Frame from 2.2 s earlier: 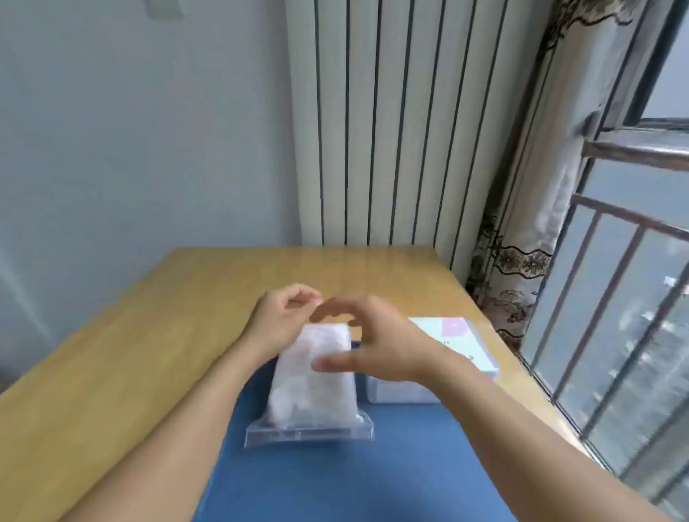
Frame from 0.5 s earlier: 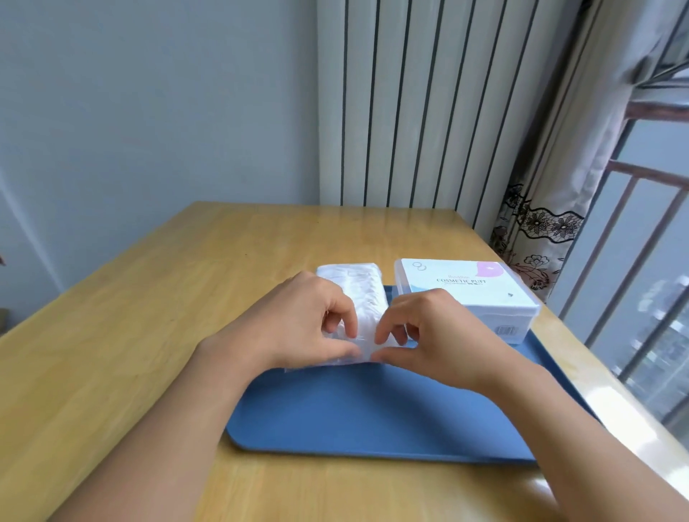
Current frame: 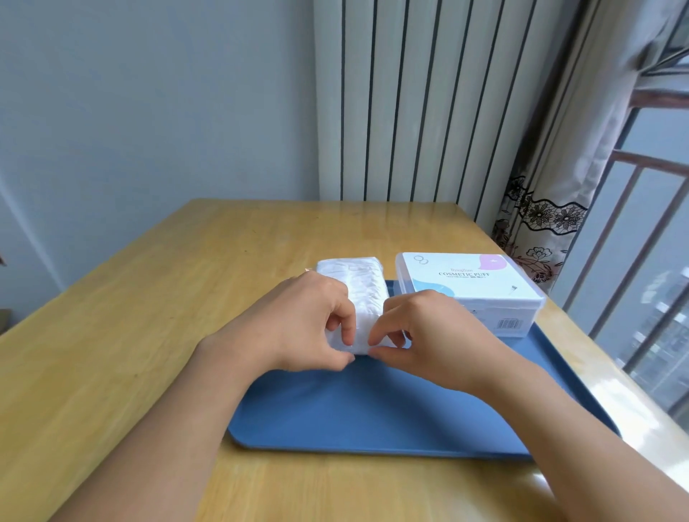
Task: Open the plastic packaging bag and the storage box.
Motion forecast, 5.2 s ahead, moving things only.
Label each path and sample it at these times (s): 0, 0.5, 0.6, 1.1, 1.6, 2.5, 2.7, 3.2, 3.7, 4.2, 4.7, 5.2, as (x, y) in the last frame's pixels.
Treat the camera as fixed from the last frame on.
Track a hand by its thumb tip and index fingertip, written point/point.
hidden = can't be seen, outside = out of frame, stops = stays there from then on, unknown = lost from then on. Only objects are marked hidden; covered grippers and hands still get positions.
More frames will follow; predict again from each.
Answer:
clear zip bag of cotton pads: (358, 302) (359, 303) (359, 302) (358, 292) (366, 285) (357, 280) (350, 276) (363, 319) (340, 297) stops
clear plastic storage box with hinged lid: (470, 293) (470, 293) (470, 293) (470, 293) (470, 293) (470, 293) (470, 293) (470, 293) (456, 305) (455, 303) (478, 336) (481, 319)
left hand: (352, 357)/(350, 342) (359, 356)/(358, 340) (359, 358)/(360, 339) (361, 313)/(360, 321) (359, 303)/(357, 308) (319, 248)/(320, 257) (300, 232)/(303, 242) (344, 338)/(384, 299) (397, 301)/(387, 255) (399, 321)/(390, 287) (412, 345)/(386, 344) (393, 386)/(401, 276)
right hand: (370, 352)/(369, 348) (379, 344)/(380, 347) (378, 341)/(379, 348) (382, 302)/(385, 311) (376, 297)/(387, 298) (383, 322)/(381, 338) (385, 326)/(381, 346) (454, 326)/(448, 256) (454, 330)/(449, 271) (456, 313)/(447, 278) (521, 214)/(549, 202) (403, 305)/(428, 336)

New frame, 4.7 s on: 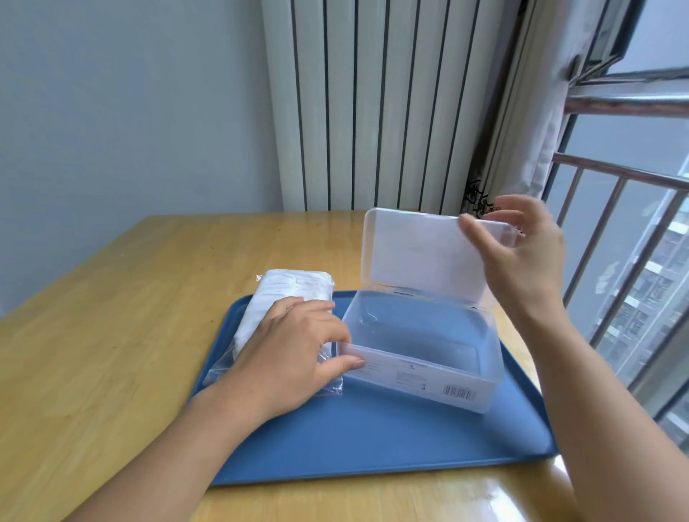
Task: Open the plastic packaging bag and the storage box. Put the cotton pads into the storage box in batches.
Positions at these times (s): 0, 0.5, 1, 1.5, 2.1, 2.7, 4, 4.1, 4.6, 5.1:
clear zip bag of cotton pads: (274, 312) (274, 312) (294, 330) (301, 320) (305, 329) (286, 333) (269, 318) stops
clear plastic storage box with hinged lid: (420, 347) (407, 335) stops
stack of white cotton pads: hidden hidden hidden hidden (325, 337) (329, 301) (333, 283) (335, 279) (333, 275) (335, 284)
left hand: (364, 359)/(340, 359) (342, 404)/(350, 289) (295, 307)/(293, 305) (288, 342)/(311, 285) (289, 346)/(312, 295) (294, 347)/(319, 269) (331, 296)/(345, 277) (331, 288)/(346, 274) (325, 281)/(343, 267) (309, 256)/(350, 273)
right hand: (463, 220)/(490, 207) (354, 318)/(383, 347) (311, 371)/(302, 371) (346, 343)/(325, 303) (347, 365)/(334, 334) (316, 314)/(324, 278) (343, 278)/(351, 250) (348, 272)/(359, 263) (346, 271)/(352, 281) (344, 277)/(356, 287)

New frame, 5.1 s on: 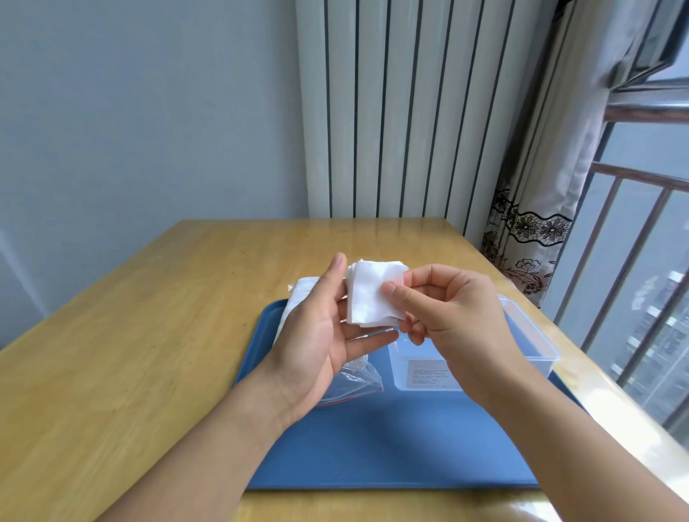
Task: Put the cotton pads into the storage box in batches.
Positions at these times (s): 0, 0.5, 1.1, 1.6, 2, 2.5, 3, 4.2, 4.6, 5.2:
clear zip bag of cotton pads: (347, 368) (347, 368) (347, 368) (347, 368) (347, 368) (347, 368) (347, 368) (330, 340) (328, 338) (363, 337)
clear plastic storage box with hinged lid: (447, 355) (447, 355) (447, 355) (447, 355) (475, 348) (466, 351) stops
stack of white cotton pads: (376, 292) (376, 294) (399, 317) (459, 285) (488, 314) (494, 334) (489, 337) (493, 331) stops
stack of white cotton pads: hidden hidden hidden hidden hidden hidden hidden hidden (339, 354) (370, 303)
left hand: (350, 264)/(389, 281) (371, 301)/(391, 285) (414, 333)/(405, 319) (408, 335)/(384, 281) (415, 373)/(412, 353) (409, 370)/(396, 367) (409, 370)/(397, 366) (310, 333)/(331, 304) (311, 331)/(312, 324) (404, 300)/(381, 252)
right hand: (385, 285)/(398, 296) (386, 286)/(402, 257) (404, 251)/(384, 244) (447, 281)/(464, 289) (482, 307)/(496, 304) (454, 312)/(474, 286) (484, 342)/(476, 332) (339, 372)/(338, 346) (336, 393)/(335, 371) (361, 327)/(337, 303)

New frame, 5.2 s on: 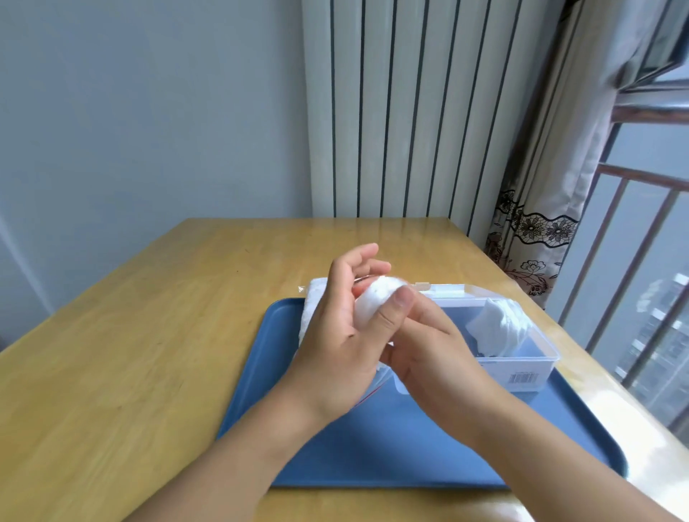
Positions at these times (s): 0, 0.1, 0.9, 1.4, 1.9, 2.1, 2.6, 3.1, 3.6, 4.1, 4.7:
clear zip bag of cotton pads: (314, 317) (314, 317) (314, 317) (314, 317) (314, 317) (314, 317) (341, 331) (338, 325) (335, 327) (347, 360) (347, 360)
clear plastic storage box with hinged lid: (474, 347) (474, 347) (474, 347) (473, 350) (475, 349) (456, 355) stops
stack of white cotton pads: (377, 301) (371, 299) (431, 283) (488, 327) (489, 334) (490, 323) stops
thick stack of white cotton pads: hidden hidden hidden hidden hidden hidden hidden hidden (350, 339) (376, 295) (373, 299)
left hand: (411, 298)/(388, 250) (404, 289)/(375, 248) (405, 321)/(376, 263) (408, 336)/(398, 311) (409, 341)/(397, 309) (360, 321)/(369, 278) (326, 358)/(333, 304) (306, 337)/(335, 301) (309, 334)/(343, 301) (321, 322)/(349, 278) (349, 260)/(385, 277)
right hand: (367, 325)/(343, 301) (376, 338)/(343, 295) (421, 275)/(432, 288) (477, 311)/(499, 319) (464, 301)/(504, 290) (457, 251)/(466, 272) (353, 362)/(370, 357) (344, 365)/(347, 325) (338, 370)/(335, 345) (382, 309)/(387, 282) (369, 313)/(375, 263)

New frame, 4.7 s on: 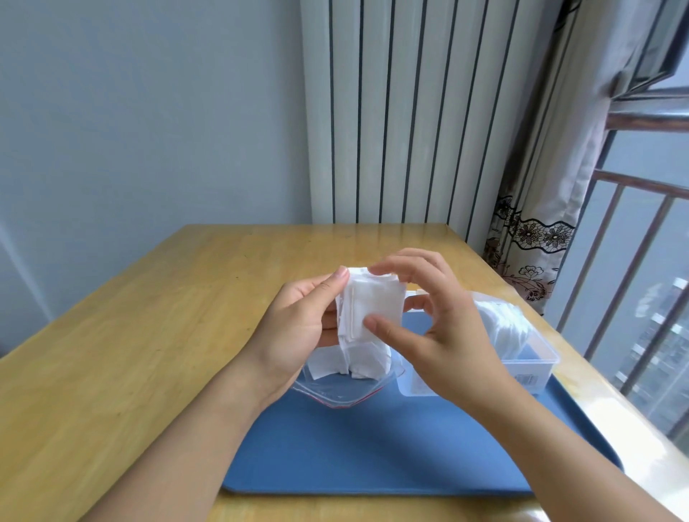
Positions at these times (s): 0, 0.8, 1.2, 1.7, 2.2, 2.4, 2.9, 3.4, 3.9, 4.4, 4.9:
thick stack of white cotton pads: (370, 307) (374, 319) (380, 315) (382, 312) (388, 311) (390, 310) (389, 321) (385, 322) (388, 316) stops
left hand: (347, 269)/(383, 285) (353, 279)/(381, 297) (354, 280)/(382, 296) (363, 281)/(391, 297) (362, 292)/(390, 298) (364, 291)/(392, 296) (366, 297)/(393, 303) (361, 295)/(389, 305) (368, 295)/(394, 292) (361, 296)/(388, 295) (370, 307)/(389, 297)
right hand: (367, 321)/(373, 272) (376, 331)/(376, 307) (382, 315)/(368, 300) (382, 312)/(382, 271) (386, 307)/(387, 287) (390, 305)/(395, 292) (386, 315)/(383, 289) (381, 315)/(371, 293) (392, 307)/(382, 300) (387, 309)/(390, 286) (388, 313)/(391, 293)

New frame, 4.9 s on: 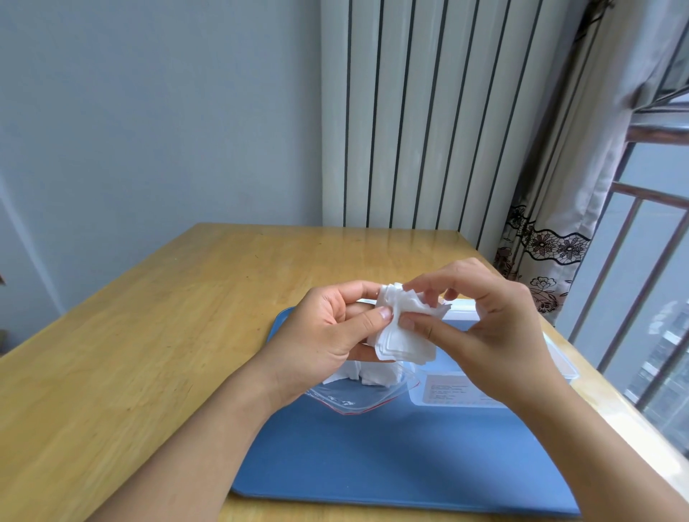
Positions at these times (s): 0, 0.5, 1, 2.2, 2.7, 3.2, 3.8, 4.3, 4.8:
thick stack of white cotton pads: (408, 323) (403, 320) (406, 321) (405, 325) (397, 314) (405, 316) (410, 319) (403, 318) (398, 336)
left hand: (385, 312)/(404, 303) (376, 302)/(403, 299) (384, 310)/(403, 299) (386, 311)/(402, 303) (376, 298)/(388, 301) (373, 297)/(386, 299) (375, 299)/(387, 301) (372, 292)/(385, 290) (383, 295)/(375, 308)
right hand: (404, 320)/(408, 299) (408, 314)/(412, 314) (401, 322)/(400, 292) (398, 324)/(405, 309) (394, 327)/(400, 324) (400, 320)/(410, 278) (419, 327)/(420, 266) (403, 334)/(404, 286) (394, 348)/(400, 328)

